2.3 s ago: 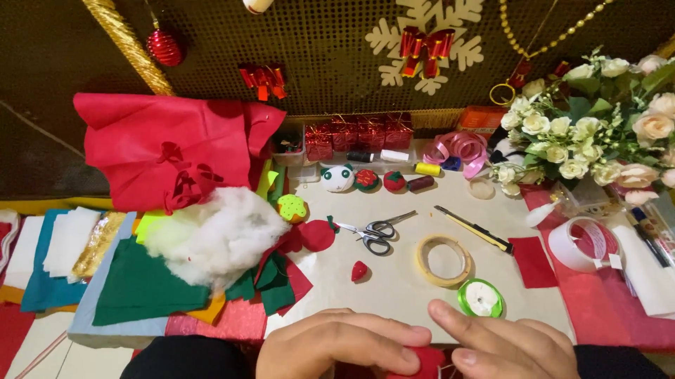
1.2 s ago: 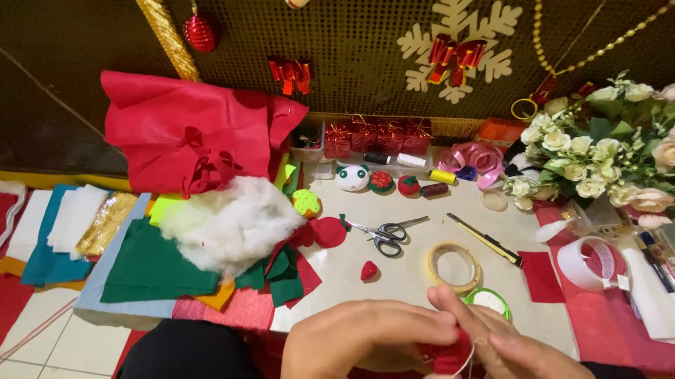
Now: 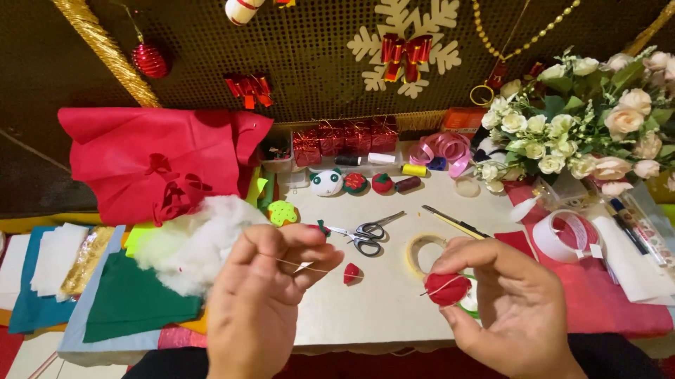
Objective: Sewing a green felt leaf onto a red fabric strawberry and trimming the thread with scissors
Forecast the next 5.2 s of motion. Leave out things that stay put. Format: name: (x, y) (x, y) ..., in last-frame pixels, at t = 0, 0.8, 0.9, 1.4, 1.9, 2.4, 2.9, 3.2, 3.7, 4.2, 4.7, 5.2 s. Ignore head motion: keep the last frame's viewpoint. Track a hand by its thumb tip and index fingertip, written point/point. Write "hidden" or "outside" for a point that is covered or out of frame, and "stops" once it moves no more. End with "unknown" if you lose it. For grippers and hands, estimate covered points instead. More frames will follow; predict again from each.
red stuffed felt strawberry: (446, 287) (449, 273) (450, 273) (448, 285) (473, 326) (455, 343) (461, 341) (459, 343) (461, 339) (437, 343) (424, 324) (431, 301)
needle with white thread: (316, 271) (250, 283) (240, 284) (198, 270) (303, 309) (426, 355) (425, 342) (424, 350) (419, 339) (387, 343) (383, 322) (381, 298)
left hand: (267, 260)/(275, 257) (106, 252)/(97, 237) (86, 260)/(79, 235) (48, 257)/(40, 244) (358, 333)/(362, 295) (406, 369)/(410, 353) (392, 361)/(395, 335) (406, 364)/(411, 347) (381, 359)/(390, 324) (412, 364)/(422, 323) (413, 344)/(407, 308) (388, 335)/(390, 267)
right hand: (447, 317)/(441, 276) (452, 299)/(446, 264) (453, 300)/(449, 264) (455, 308)/(448, 278) (473, 353)/(471, 318) (456, 370)/(453, 336) (459, 369)/(459, 333) (457, 370)/(458, 335) (467, 369)/(460, 330) (438, 365)/(425, 322) (436, 358)/(434, 294) (426, 337)/(441, 292)

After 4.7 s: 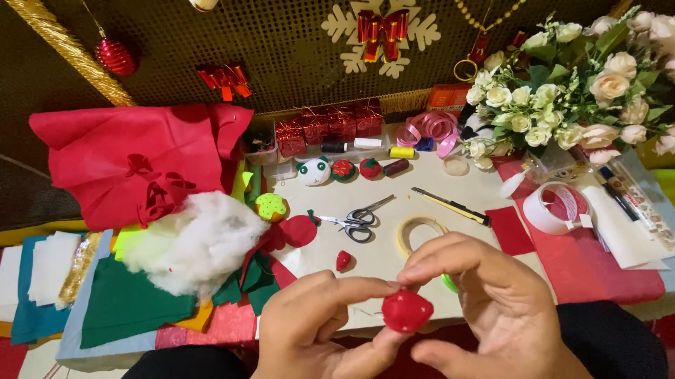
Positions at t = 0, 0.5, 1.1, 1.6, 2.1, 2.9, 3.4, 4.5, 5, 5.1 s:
red stuffed felt strawberry: (407, 311) (414, 287) (389, 302) (386, 251) (395, 253) (403, 244) (404, 222) (377, 251) hidden hidden
needle with white thread: (366, 312) (364, 287) hidden hidden hidden hidden hidden hidden hidden hidden
left hand: (398, 332)/(389, 296) (372, 324)/(371, 256) (359, 290)/(348, 271) (327, 267)/(319, 243) (317, 271)/(306, 233) (294, 264)/(281, 228) (172, 265)/(193, 219) (109, 298)/(106, 283) (361, 333)/(352, 331) (375, 338)/(366, 335)
right hand: (420, 344)/(415, 280) (411, 323)/(423, 278) (394, 298)/(396, 278) (415, 242)/(382, 235) (418, 243)/(386, 226) (420, 227)/(379, 219) (421, 204)/(372, 207) (379, 256)/(365, 245) (372, 332)/(350, 303) (367, 344)/(361, 325)

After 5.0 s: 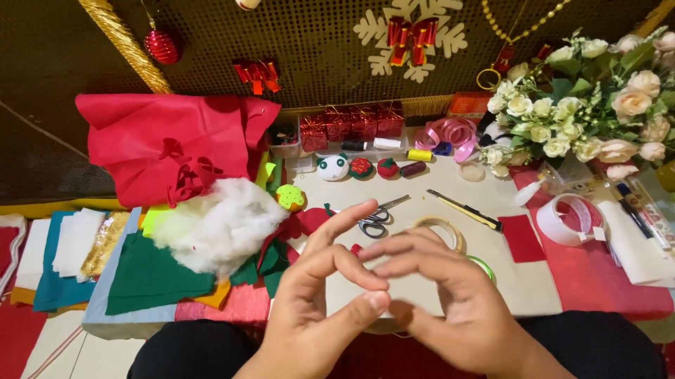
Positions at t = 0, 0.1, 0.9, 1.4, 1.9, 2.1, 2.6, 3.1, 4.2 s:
red stuffed felt strawberry: hidden hidden hidden (440, 268) (381, 239) (386, 249) (386, 251) hidden (377, 258)
needle with white thread: hidden hidden hidden hidden hidden hidden (387, 275) (399, 259) (367, 249)
left hand: (384, 304)/(376, 301) (397, 309)/(388, 306) (410, 280)/(452, 290) (387, 252)/(390, 262) (361, 236)/(365, 249) (366, 251)/(369, 264) (365, 251)/(368, 265) (382, 273)/(384, 283) (346, 237)/(349, 253)
right hand: (390, 309)/(371, 280) (385, 319)/(381, 300) (493, 230)/(476, 226) (467, 218)/(459, 226) (454, 238)/(445, 229) (457, 232)/(440, 222) (402, 300)/(385, 245) (402, 277)/(386, 261) (418, 288)/(404, 272)

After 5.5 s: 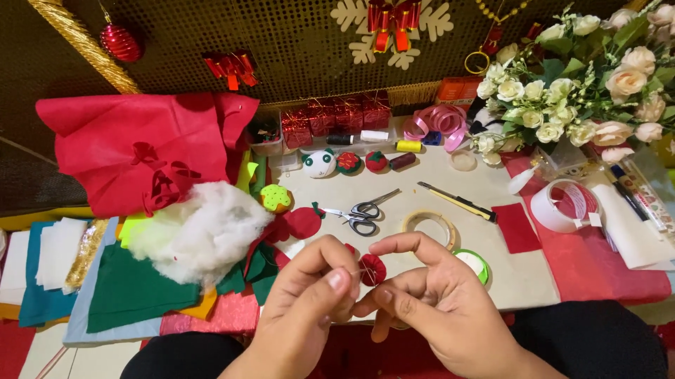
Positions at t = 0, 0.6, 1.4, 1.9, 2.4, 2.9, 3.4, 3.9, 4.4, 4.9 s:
red stuffed felt strawberry: (371, 270) (368, 268) (371, 268) (380, 246) (383, 242) (386, 241) (388, 263) (369, 263) (378, 259) (394, 258)
needle with white thread: (366, 274) (373, 283) (384, 295) (387, 261) (385, 266) (386, 262) (387, 266) (369, 259) (380, 262) (372, 279)
left hand: (342, 277)/(347, 287) (382, 354)/(387, 344) (369, 321)/(369, 320) (354, 268)/(358, 278) (370, 273)/(374, 282) (373, 264)/(377, 276) (348, 253)/(354, 265) (312, 231)/(317, 248) (333, 270)/(336, 237) (371, 308)/(359, 253)
right hand: (385, 291)/(373, 250) (375, 307)/(367, 251) (394, 288)/(378, 271) (412, 258)/(398, 257) (402, 267)/(389, 263) (403, 268)/(393, 261) (415, 261)/(406, 263) (450, 257)/(439, 255) (457, 274)/(448, 271) (462, 314)/(459, 302)

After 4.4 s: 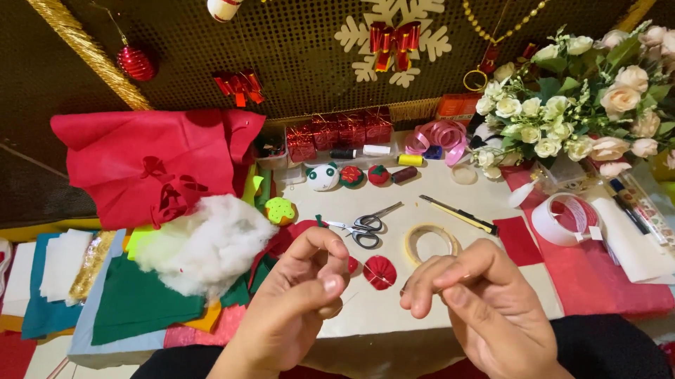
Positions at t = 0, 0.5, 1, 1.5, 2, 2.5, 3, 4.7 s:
red stuffed felt strawberry: (380, 273) (394, 272) (383, 292) (385, 305) (385, 314) (382, 328) (368, 324) outside
needle with white thread: (382, 276) (374, 292) (382, 294) (395, 310) (378, 294) (371, 306) (445, 334) (514, 348)
left hand: (336, 283)/(339, 251) (373, 321)/(361, 267) (380, 320)/(364, 270) (388, 328)/(366, 280) (382, 339)/(347, 273) (395, 347)/(346, 287) (378, 317)/(304, 298) outside
right hand: (455, 288)/(446, 285) (460, 326)/(456, 314) (473, 321)/(466, 313) (495, 352)/(487, 342) (476, 346)/(467, 334) (454, 344)/(448, 330) (588, 327)/(573, 319) outside/(647, 205)

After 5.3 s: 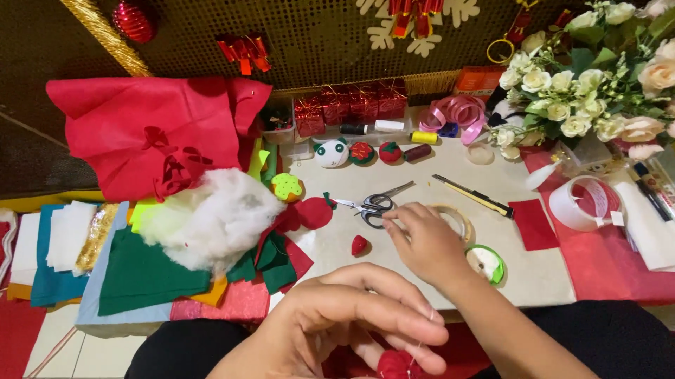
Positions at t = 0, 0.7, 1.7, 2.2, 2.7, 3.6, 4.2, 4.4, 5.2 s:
red stuffed felt strawberry: (398, 366) hidden (387, 367) (378, 370) (385, 369) (387, 371) (338, 308) (349, 312) (274, 233)
black-handled scissors: (368, 208) (370, 215) (503, 344) (505, 352) (482, 355) (486, 358) (455, 208) (471, 207) hidden
needle with white thread: (416, 353) hidden (409, 356) (404, 356) (412, 354) (397, 350) hidden hidden (278, 203)
left hand: outside/(424, 338) (382, 370)/(415, 354) outside/(417, 339) outside/(416, 337) outside/(421, 335) outside/(425, 335) (339, 318)/(367, 260) (347, 319)/(381, 265) (272, 233)/(286, 186)
right hand: (389, 228)/(387, 223) (381, 230)/(388, 213) (524, 371)/(537, 321) (529, 360)/(550, 336) outside/(544, 343) outside/(542, 343) (461, 224)/(479, 223) (406, 250)/(404, 198) (401, 170)/(383, 161)

